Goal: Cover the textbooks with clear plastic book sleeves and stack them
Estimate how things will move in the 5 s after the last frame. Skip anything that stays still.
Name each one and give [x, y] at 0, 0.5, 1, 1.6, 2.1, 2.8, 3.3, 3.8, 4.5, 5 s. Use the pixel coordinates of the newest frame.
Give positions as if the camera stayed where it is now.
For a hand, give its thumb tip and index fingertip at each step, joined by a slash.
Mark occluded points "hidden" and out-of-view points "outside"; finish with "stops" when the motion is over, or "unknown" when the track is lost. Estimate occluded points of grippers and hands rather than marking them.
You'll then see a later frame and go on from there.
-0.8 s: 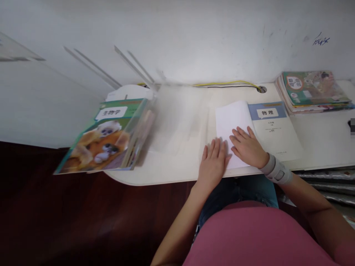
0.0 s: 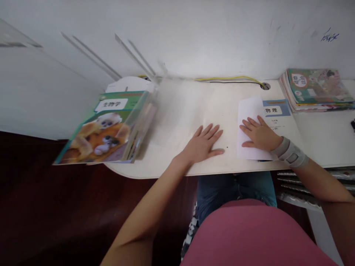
blue physics textbook: [266, 129] [262, 129] [258, 131] [256, 132] [255, 132] [255, 133] stops
clear plastic book sleeve: [244, 132] [244, 132] [244, 133] [244, 134] [244, 135] [246, 134] [245, 135] [245, 136] [247, 135] [254, 134]
left hand: [223, 152]/[222, 131] [221, 149]/[220, 131] [225, 149]/[224, 132] [224, 151]/[224, 132] [224, 150]/[223, 132] [205, 144]/[201, 130] [192, 140]/[195, 131] [194, 141]/[195, 132] [195, 137]/[196, 133] [236, 133]/[229, 103]
right hand: [242, 144]/[240, 127] [230, 146]/[229, 129] [228, 139]/[226, 125] [223, 133]/[224, 117] [221, 130]/[221, 113] [240, 130]/[241, 114] [242, 136]/[238, 119] [236, 126]/[241, 108] [231, 174]/[239, 144] [260, 153]/[256, 147]

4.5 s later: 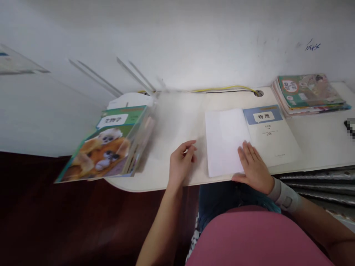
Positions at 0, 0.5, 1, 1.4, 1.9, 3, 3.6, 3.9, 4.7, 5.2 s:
blue physics textbook: [250, 139] [249, 142] [248, 137] [250, 138] hidden [247, 139] [251, 141] [251, 139] [246, 138] [237, 137]
clear plastic book sleeve: [244, 141] [249, 140] [249, 131] [250, 133] [250, 137] [247, 136] [251, 139] [251, 136] [247, 135] [237, 135]
left hand: [193, 147]/[195, 143] [229, 142]/[222, 114] [226, 134]/[211, 114] [223, 121]/[219, 130] unknown
right hand: [231, 182]/[237, 150] [258, 158]/[253, 153] [273, 137]/[272, 135] [285, 126]/[278, 127] [240, 110]/[238, 114] [237, 113]/[234, 116] [249, 89]/[247, 93] [252, 133]/[244, 124] [277, 118]/[276, 119] [259, 109]/[259, 109]

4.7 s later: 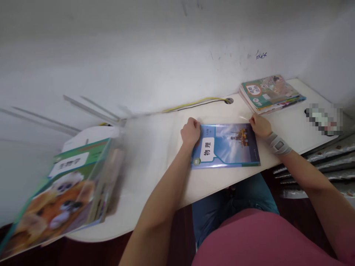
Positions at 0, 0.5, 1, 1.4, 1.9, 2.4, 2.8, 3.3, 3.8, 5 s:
blue physics textbook: [226, 145] [217, 146] [220, 146] [221, 146] [221, 145] [218, 145] stops
clear plastic book sleeve: [226, 142] [217, 144] [219, 144] [221, 144] [220, 143] [217, 145] stops
left hand: [197, 124]/[198, 124] [181, 132]/[182, 132] [184, 132]/[180, 125] [217, 137]/[208, 129] [209, 138]/[202, 130] [200, 136]/[198, 131] [190, 136]/[189, 135] [185, 137]/[186, 139] [184, 137]/[187, 138] [186, 133]/[186, 136]
right hand: [250, 120]/[250, 121] [233, 115]/[233, 115] [233, 116]/[231, 113] [228, 118]/[226, 114] [227, 126]/[226, 119] [216, 132]/[214, 128] [224, 126]/[225, 126] [223, 125]/[224, 125] [224, 125]/[224, 125] [227, 121]/[235, 125]

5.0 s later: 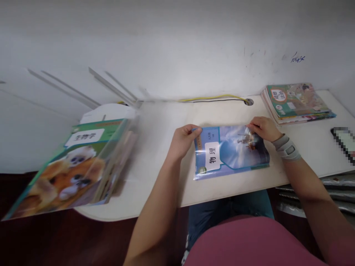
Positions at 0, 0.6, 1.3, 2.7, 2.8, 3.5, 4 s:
blue physics textbook: [231, 151] [232, 151] [235, 150] [236, 156] [237, 157] [302, 129] [312, 97]
clear plastic book sleeve: [231, 151] [232, 151] [235, 150] [236, 156] [237, 157] [302, 129] [312, 97]
left hand: [202, 130]/[201, 132] [202, 130]/[198, 133] [238, 133]/[233, 123] [206, 162]/[202, 157] [208, 163]/[202, 155] [242, 119]/[232, 106] [282, 103]/[276, 97]
right hand: [246, 125]/[252, 130] [248, 120]/[254, 127] [240, 130]/[238, 123] [237, 134]/[236, 124] [237, 133]/[236, 124] [303, 130]/[295, 128] [289, 150]/[282, 151]

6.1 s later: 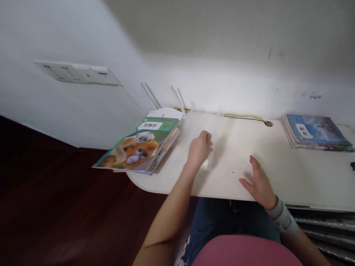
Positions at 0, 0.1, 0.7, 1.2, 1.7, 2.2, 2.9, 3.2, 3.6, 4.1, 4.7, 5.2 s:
green biology textbook with monkeys: [139, 144] [139, 144] [139, 144] [139, 144] [139, 143] [123, 153] [250, 146] [247, 164] [232, 159] [223, 157] stops
clear plastic book sleeve: [200, 139] [214, 139] [248, 156] [241, 157] [237, 162] [235, 161] [250, 162] [250, 162] [243, 161] [241, 159] [237, 159] [237, 159]
left hand: [211, 136]/[213, 139] [229, 137]/[230, 138] [205, 148]/[206, 151] [206, 152]/[204, 147] [166, 150]/[151, 144] [141, 154]/[140, 144] [228, 153]/[229, 141] [227, 165]/[227, 157] [210, 163]/[210, 156] [203, 158]/[201, 149] [200, 163]/[197, 157] [205, 165]/[201, 157]
right hand: [241, 178]/[249, 158] [229, 182]/[250, 158] [282, 178]/[275, 169] [268, 189]/[269, 175] [266, 177]/[268, 165] [267, 178]/[268, 166] [272, 172]/[268, 161] [266, 171]/[268, 160] [265, 173]/[266, 161] [263, 170]/[266, 162] [248, 178]/[247, 165] [223, 202]/[230, 175]

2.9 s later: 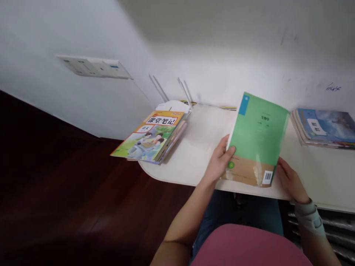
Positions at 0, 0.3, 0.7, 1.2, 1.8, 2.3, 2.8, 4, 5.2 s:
green biology textbook with monkeys: [256, 140] [253, 158] [237, 153] [228, 150] [227, 151] [227, 149] [238, 150] [236, 152] [241, 153]
clear plastic book sleeve: [258, 155] [258, 155] [248, 155] [246, 153] [243, 153] [243, 153] [243, 153] [247, 156] [248, 157]
left hand: [234, 146]/[234, 134] [232, 158]/[232, 151] [216, 156]/[215, 149] [208, 151]/[207, 142] [205, 155]/[203, 150] [210, 157]/[207, 149] [260, 182]/[257, 155] [262, 176]/[262, 159] [276, 177]/[274, 162]
right hand: [278, 167]/[274, 157] [272, 167]/[274, 155] [270, 168]/[272, 156] [268, 165]/[272, 157] [253, 172]/[253, 160] [227, 194]/[235, 168] [258, 166]/[256, 175] [275, 172]/[277, 160] [277, 180]/[279, 164]

